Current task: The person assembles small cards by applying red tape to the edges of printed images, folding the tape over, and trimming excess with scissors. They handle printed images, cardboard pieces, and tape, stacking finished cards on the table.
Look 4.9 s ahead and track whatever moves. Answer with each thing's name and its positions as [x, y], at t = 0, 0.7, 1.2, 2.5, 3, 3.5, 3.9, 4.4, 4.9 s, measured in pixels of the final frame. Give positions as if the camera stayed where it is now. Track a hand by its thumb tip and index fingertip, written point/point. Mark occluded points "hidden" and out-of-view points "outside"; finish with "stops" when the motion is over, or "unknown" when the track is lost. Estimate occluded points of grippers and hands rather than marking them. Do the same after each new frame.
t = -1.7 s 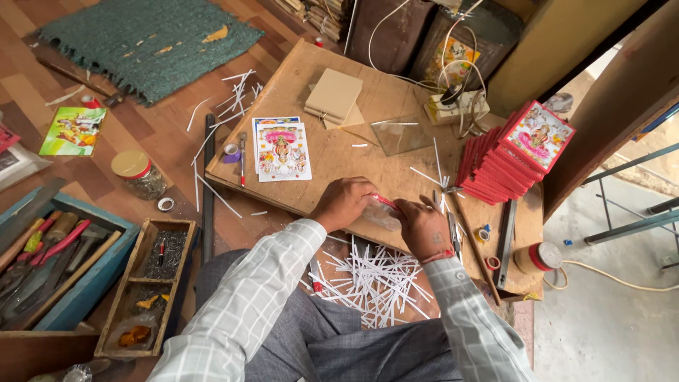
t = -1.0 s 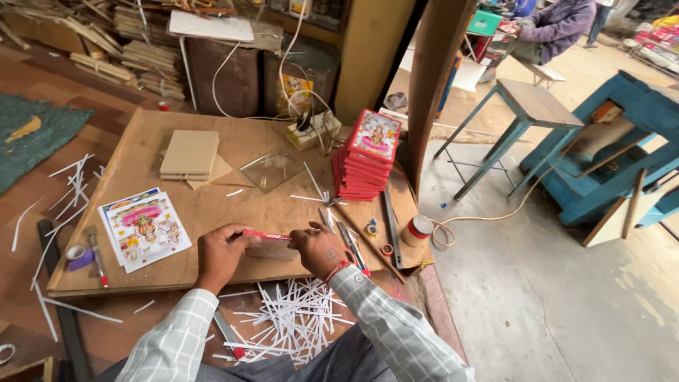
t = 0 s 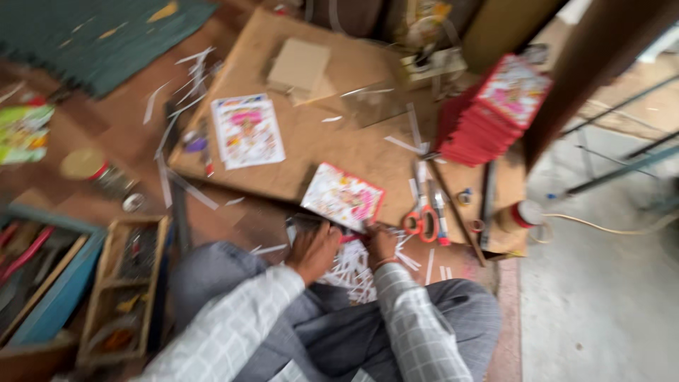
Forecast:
deity picture card with red taped edges: [343, 197] [342, 199] [342, 200] [341, 200] [342, 202] [349, 204] [345, 168] [349, 194] [351, 195]
left hand: [336, 245]/[331, 242] [301, 219]/[296, 208] [303, 216]/[299, 211] [303, 214]/[300, 214] [303, 217]/[302, 219] [312, 223]/[313, 227] [311, 205]/[306, 208] [356, 184]/[355, 180] [359, 186]/[350, 186]
right hand: [362, 216]/[361, 223] [376, 233]/[375, 226] [370, 235]/[375, 231] [373, 231]/[376, 225] [338, 220]/[346, 223] [325, 221]/[326, 219] [369, 197]/[371, 191] [369, 196]/[370, 191] [370, 193]/[374, 195]

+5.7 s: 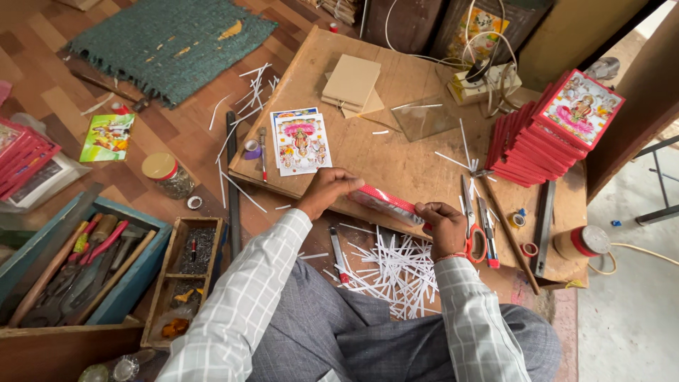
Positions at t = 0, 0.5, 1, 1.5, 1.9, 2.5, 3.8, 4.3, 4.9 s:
small roll of red tape: [429, 226] [431, 221] [433, 216] [435, 213] [433, 214] [430, 215] [419, 239] [395, 250] [386, 254]
left hand: [360, 183]/[359, 187] [363, 179]/[362, 182] [365, 179]/[363, 184] [367, 191]/[378, 181] [379, 192]/[388, 186] [430, 210]/[429, 207] [369, 220]/[360, 231] [363, 230]/[356, 236] [380, 272]/[385, 261]
right hand: [420, 207]/[421, 209] [423, 203]/[426, 204] [383, 203]/[378, 192] [384, 194]/[384, 187] [409, 202]/[418, 188] [445, 210]/[438, 208] [417, 215]/[417, 214] [408, 233]/[404, 234] [403, 232]/[403, 236]

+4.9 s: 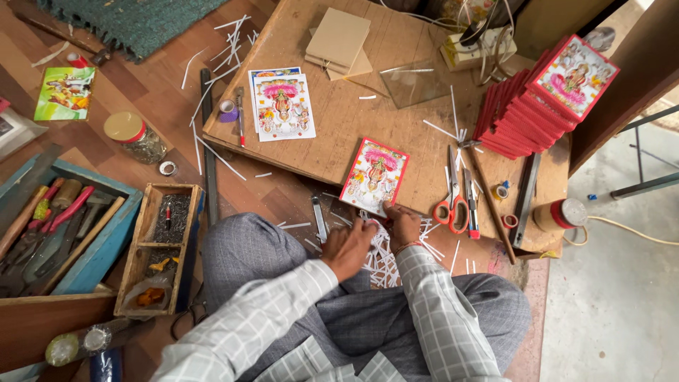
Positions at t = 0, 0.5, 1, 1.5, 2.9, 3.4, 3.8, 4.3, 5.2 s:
small roll of red tape: [369, 224] [329, 204] hidden hidden hidden hidden hidden hidden hidden
orange-handled scissors: [452, 198] [452, 198] [452, 198] [452, 198] [452, 198] [452, 198] [452, 191] [436, 206] [360, 253]
left hand: [362, 242]/[367, 232] [343, 208]/[325, 207] [344, 206]/[338, 200] [344, 200]/[339, 201] [348, 208]/[346, 210] [354, 204]/[356, 208] [356, 201]/[357, 205] [357, 200]/[357, 205] [353, 200]/[349, 210]
right hand: [387, 203]/[387, 206] [390, 204]/[390, 207] [389, 224]/[393, 213] [390, 219]/[393, 216] [398, 209]/[401, 205] [364, 208]/[366, 220] [445, 207]/[461, 203] [439, 201]/[431, 208] [357, 256]/[354, 265]

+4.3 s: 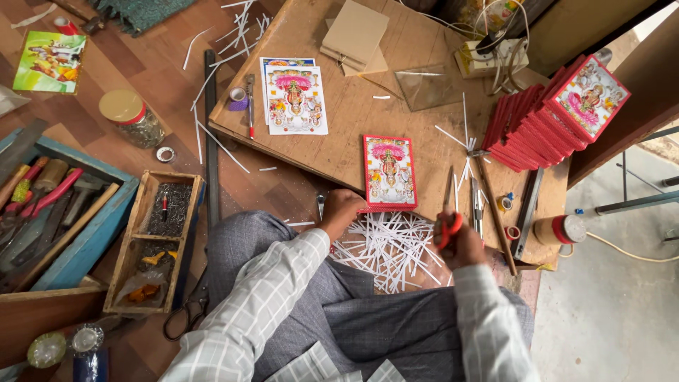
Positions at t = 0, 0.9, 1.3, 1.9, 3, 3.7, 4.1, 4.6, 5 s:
deity picture card with red taped edges: [389, 172] [389, 172] [389, 172] [389, 172] [389, 173] [394, 175] [404, 169] [401, 173] [408, 177]
orange-handled scissors: [448, 215] [371, 258] [372, 259] [447, 209] [449, 214] stops
left hand: [365, 202]/[364, 207] [361, 201]/[356, 212] [358, 201]/[353, 211] [329, 159]/[324, 150] [344, 156]/[339, 155] [345, 157]/[342, 153] [390, 162]/[376, 135] [405, 159]/[397, 145] [416, 158]/[410, 159]
right hand: [450, 210]/[441, 216] [367, 261]/[362, 270] [364, 266]/[359, 263] [440, 223]/[465, 216] [363, 200]/[374, 192] [382, 197]/[384, 193] [428, 179]/[433, 175] [442, 168]/[435, 167] [441, 171]/[435, 168]

